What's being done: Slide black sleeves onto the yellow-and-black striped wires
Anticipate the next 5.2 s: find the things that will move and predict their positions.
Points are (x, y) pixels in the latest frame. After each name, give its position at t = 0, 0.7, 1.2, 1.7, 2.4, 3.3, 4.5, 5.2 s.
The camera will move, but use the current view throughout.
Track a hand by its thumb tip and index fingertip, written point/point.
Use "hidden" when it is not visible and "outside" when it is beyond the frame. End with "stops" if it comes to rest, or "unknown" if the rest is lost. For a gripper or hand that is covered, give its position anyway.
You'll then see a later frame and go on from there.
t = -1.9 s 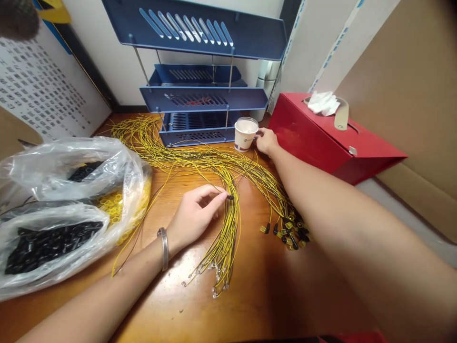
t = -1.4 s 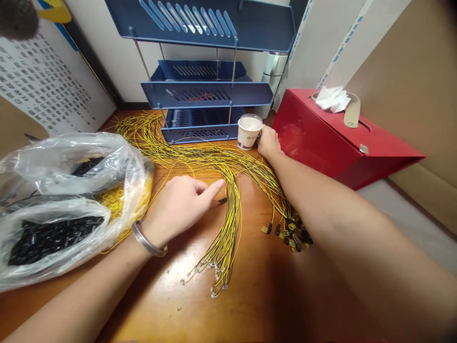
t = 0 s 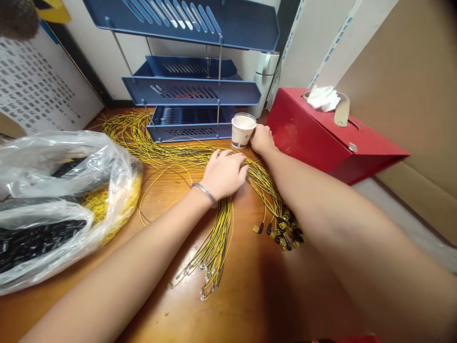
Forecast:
black sleeve: (214, 199) (214, 199) (214, 199) (214, 199) (214, 199) (214, 199) hidden (200, 180)
single yellow-and-black wire pair: (166, 171) (166, 171) (166, 171) (166, 171) (166, 171) (166, 171) hidden (172, 190)
left hand: (249, 166)/(246, 164) (180, 132)/(149, 120) (184, 133)/(153, 121) (206, 170)/(205, 173) (211, 198)/(208, 200) (212, 197)/(209, 201) unknown
right hand: (250, 130)/(249, 129) (249, 135)/(253, 132) (249, 133)/(253, 132) (250, 146)/(255, 142) (230, 212)/(240, 225) (322, 156)/(344, 133) (328, 147)/(332, 126) (322, 150)/(331, 128)

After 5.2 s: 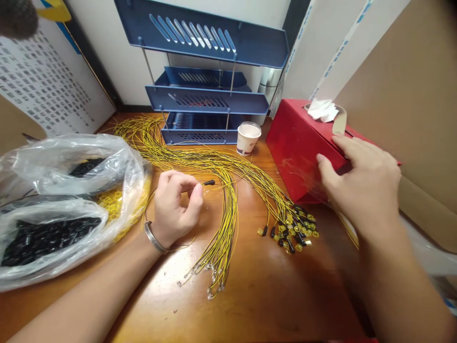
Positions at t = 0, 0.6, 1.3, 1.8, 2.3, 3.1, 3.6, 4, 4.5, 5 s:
black sleeve: (209, 183) (238, 201) (236, 203) (247, 193) (236, 206) (234, 207) (251, 195) (235, 208) (244, 203) (242, 206)
single yellow-and-black wire pair: (179, 192) (195, 204) (194, 207) (201, 215) (200, 215) (201, 222) (206, 228) (205, 227) (209, 233) (211, 234)
left hand: (198, 189)/(197, 190) (224, 212)/(229, 214) (228, 215)/(229, 217) (224, 222)/(219, 228) (228, 214)/(224, 223) (232, 220)/(227, 218) (229, 219)/(222, 229) (229, 222)/(224, 228) (228, 223)/(223, 232) (229, 220)/(230, 229)
right hand: (322, 158)/(330, 138) (236, 202)/(237, 213) (233, 205)/(230, 209) (243, 195)/(240, 200) (231, 209)/(225, 209) (231, 208)/(227, 211) (245, 197)/(242, 198) (231, 209)/(226, 212) (241, 206)/(236, 206) (237, 209)/(230, 208)

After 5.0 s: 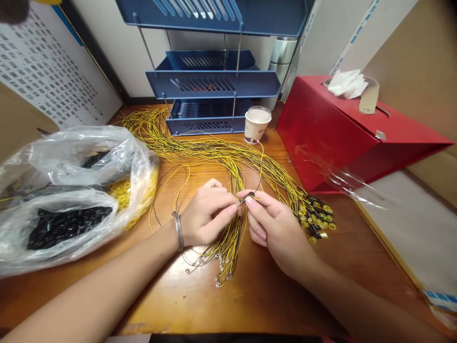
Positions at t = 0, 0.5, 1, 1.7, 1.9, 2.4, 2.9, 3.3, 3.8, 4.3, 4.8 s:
black sleeve: (250, 195) (251, 194) (251, 193) (249, 194) (250, 194) (256, 189) (254, 190) (260, 186) (254, 191) (264, 183) (248, 196)
single yellow-and-black wire pair: (218, 224) (220, 227) (221, 231) (219, 232) (220, 231) (220, 241) (213, 260) (208, 280) (207, 293) (207, 298) (192, 314)
left hand: (236, 209)/(237, 219) (243, 202)/(244, 216) (244, 202)/(244, 213) (246, 204)/(238, 215) (247, 205)/(241, 215) (242, 213)/(233, 222) (247, 207)/(239, 223) (244, 206)/(234, 224) (244, 211)/(232, 222) (243, 215)/(231, 225) (246, 209)/(237, 224)
right hand: (244, 199)/(237, 198) (247, 196)/(239, 195) (248, 194)/(239, 192) (245, 197)/(244, 193) (247, 197)/(245, 193) (253, 190)/(254, 187) (251, 192)/(252, 188) (258, 188)/(258, 185) (250, 193)/(249, 189) (261, 184)/(260, 181) (244, 202)/(245, 196)

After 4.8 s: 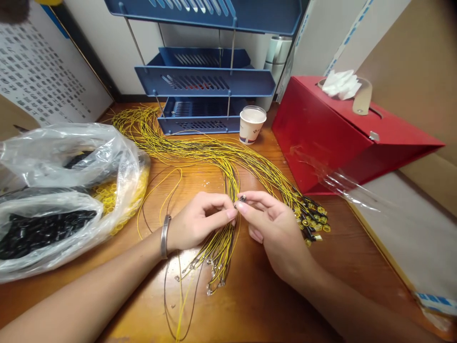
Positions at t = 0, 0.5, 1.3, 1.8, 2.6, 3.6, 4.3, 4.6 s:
single yellow-and-black wire pair: (179, 329) (176, 326) (170, 330) (187, 332) (202, 322) (199, 319) stops
left hand: (240, 213)/(230, 228) (237, 213)/(225, 229) (234, 203)/(233, 196) (234, 200)/(233, 198) (235, 202)/(236, 205) (232, 203)/(237, 203) stops

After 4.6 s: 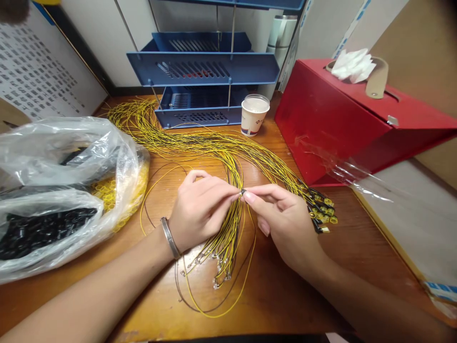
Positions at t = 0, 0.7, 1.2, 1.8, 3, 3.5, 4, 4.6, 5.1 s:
black sleeve: (243, 191) (242, 191) (240, 192) (243, 193) (243, 192) (250, 189) (246, 193) (248, 192) (312, 160)
single yellow-and-black wire pair: (207, 313) (208, 314) (208, 316) (208, 315) (209, 312) (206, 310) (204, 316) (202, 323) (230, 191)
left hand: (234, 197)/(239, 197) (232, 196)/(238, 195) (234, 197)/(239, 191) (235, 197)/(240, 193) (233, 197)/(245, 193) (241, 203)/(239, 206) (240, 205)/(237, 217) (240, 207)/(234, 221) (231, 194)/(232, 193)
right hand: (244, 195)/(243, 196) (244, 195)/(242, 195) (243, 193)/(239, 194) (242, 198)/(237, 193) (242, 198)/(237, 194) (246, 195)/(249, 188) (240, 202)/(238, 192) (241, 199)/(238, 196) (309, 159)/(300, 160)

